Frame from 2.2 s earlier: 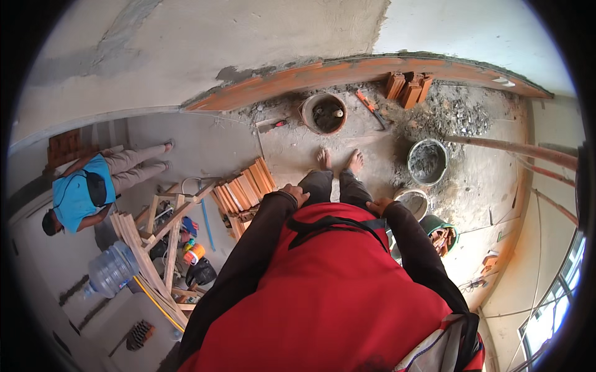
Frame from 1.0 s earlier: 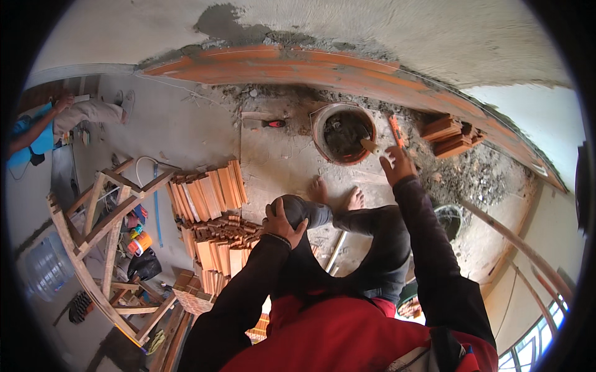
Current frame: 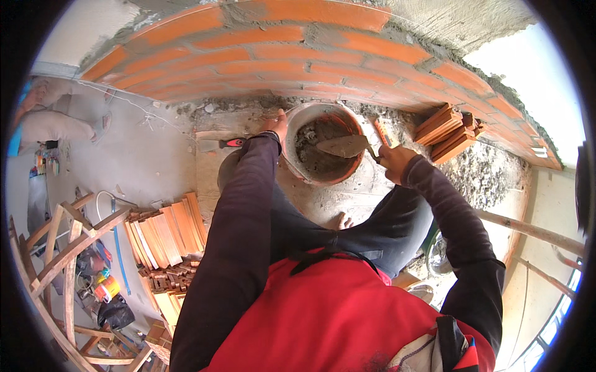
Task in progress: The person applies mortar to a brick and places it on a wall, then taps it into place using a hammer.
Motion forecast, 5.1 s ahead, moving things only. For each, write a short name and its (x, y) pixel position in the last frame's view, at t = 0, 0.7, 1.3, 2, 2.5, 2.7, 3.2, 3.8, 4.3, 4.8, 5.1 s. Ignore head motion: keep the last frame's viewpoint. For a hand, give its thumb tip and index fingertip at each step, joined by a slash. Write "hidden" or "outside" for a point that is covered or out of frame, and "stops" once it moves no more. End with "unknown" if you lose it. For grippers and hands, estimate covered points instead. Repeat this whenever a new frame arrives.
pointed steel trowel with wooden handle: (352, 146) (393, 147) (393, 131) (294, 47) (289, 44) (309, 41) (344, 57) (214, 145) (214, 127) (320, 60) (385, 52)
orange mortar bucket with wire handle: (322, 143) (310, 133) (315, 131) (308, 132) stops
left hand: (281, 109)/(273, 123) (263, 96)/(258, 109) (268, 98)/(264, 110) (244, 152)/(229, 148) (242, 148)/(229, 145) (239, 147)/(227, 144) (233, 151)/(221, 149) (239, 148)/(226, 145) (236, 151)/(222, 149) stops
right hand: (388, 170)/(385, 159) (418, 164)/(416, 159) (413, 148)/(423, 152) (319, 82)/(325, 78) (314, 84)/(321, 77) (328, 80)/(337, 76) (360, 101)/(367, 95) (240, 111)/(230, 106) (240, 95)/(234, 87) (339, 93)/(343, 81) (405, 90)/(408, 85)

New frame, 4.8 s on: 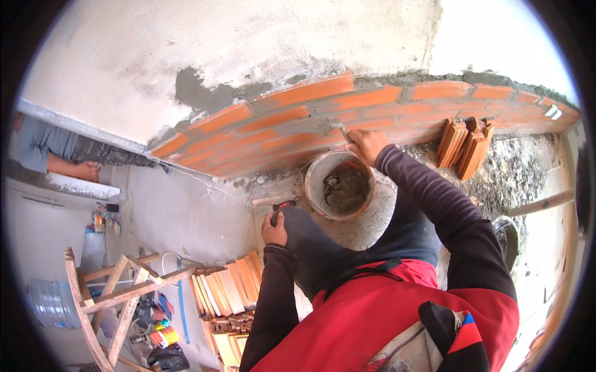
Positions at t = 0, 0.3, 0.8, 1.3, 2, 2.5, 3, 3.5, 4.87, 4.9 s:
pointed steel trowel with wooden handle: (327, 126) (372, 101) (386, 154) (396, 162) (380, 200) (372, 207) (373, 202) (377, 194) (379, 200) (380, 202)
orange mortar bucket with wire handle: (339, 185) (339, 185) (339, 185) (351, 183) (357, 185) stops
left hand: (280, 213)/(272, 213) (281, 210)/(272, 210) (289, 179)/(287, 183) (309, 164)/(316, 175) (323, 162)/(330, 168) (327, 161)/(332, 167) stops
right hand: (348, 146)/(350, 136) (398, 124)/(402, 119) (418, 177)/(420, 171) (424, 150)/(422, 149) (403, 185)/(406, 185) (396, 196)/(398, 197) (391, 206)/(399, 201) (402, 193)/(408, 188) stops

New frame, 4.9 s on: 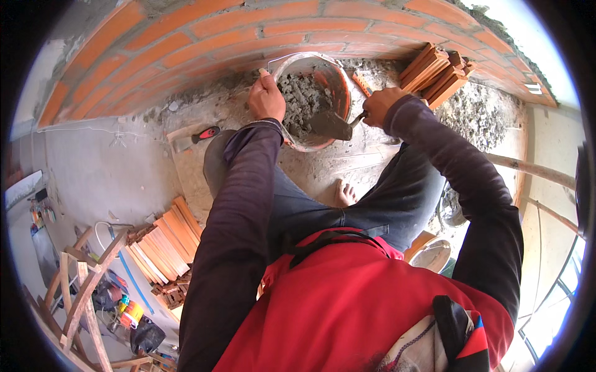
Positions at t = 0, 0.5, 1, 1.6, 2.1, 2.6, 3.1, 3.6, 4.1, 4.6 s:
pointed steel trowel with wooden handle: (335, 126) (330, 120) (336, 115) (329, 125) (325, 133) (335, 112) (398, 31) outside (412, 29) (397, 23)
orange mortar bucket with wire handle: (309, 101) (309, 101) (308, 101) (311, 103) (306, 99) (288, 99) stops
left hand: (264, 70)/(270, 77) (262, 70)/(269, 77) (260, 70)/(268, 78) (263, 70)/(268, 79) (253, 75)/(259, 79) (227, 90)/(233, 96) (216, 77)/(209, 83) unknown
right hand: (368, 120)/(374, 111) (361, 124)/(368, 119) (370, 114)/(378, 109) (362, 122)/(360, 114) (355, 146)/(357, 141) (361, 129)/(367, 124) (412, 68)/(418, 68) (424, 35)/(423, 41) (434, 65)/(430, 72) (425, 62)/(425, 73)

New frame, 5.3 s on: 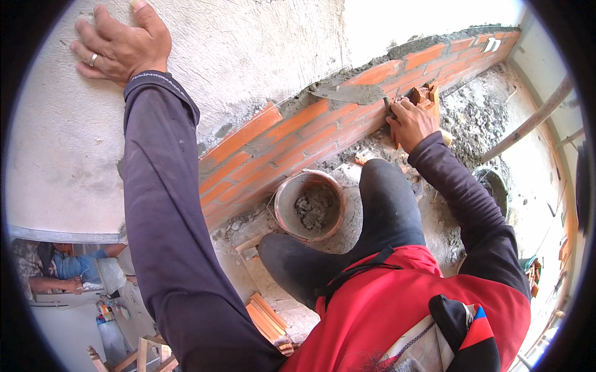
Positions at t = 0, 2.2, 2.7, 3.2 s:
pointed steel trowel with wooden handle: (356, 94) (334, 107) (364, 93) (354, 105)
right hand: (391, 119)/(397, 114) (363, 117)/(376, 119) (393, 95)/(405, 99) (383, 132)/(386, 131)

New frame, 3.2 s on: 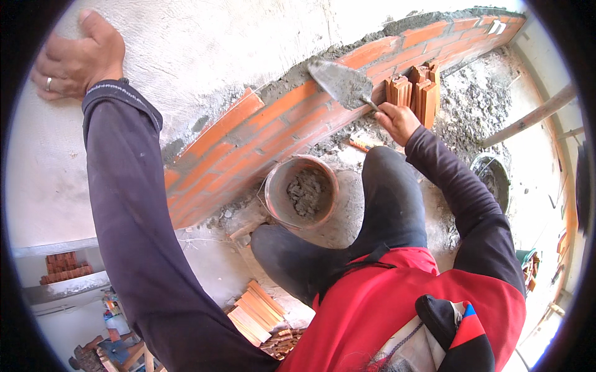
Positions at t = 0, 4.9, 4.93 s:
pointed steel trowel with wooden handle: (346, 86) (368, 71) (366, 70)
right hand: (378, 116)/(381, 114) (400, 104)/(410, 101) (398, 102)/(408, 99)

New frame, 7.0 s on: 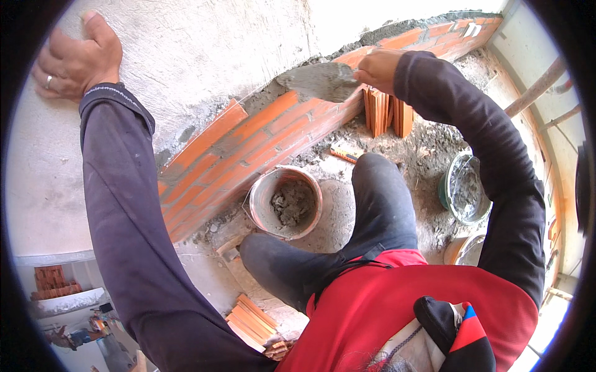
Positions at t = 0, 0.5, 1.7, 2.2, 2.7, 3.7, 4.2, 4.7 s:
pointed steel trowel with wooden handle: (324, 82) (322, 81) (357, 70) (339, 89) (350, 92) (370, 100) (309, 163) (292, 203)
right hand: (355, 76)/(373, 77) (352, 76)/(364, 73) (382, 69)/(395, 76) (365, 115)/(369, 108) (370, 120)/(371, 122) (388, 123)/(388, 119) (353, 159)/(344, 150) (303, 184)/(303, 180)

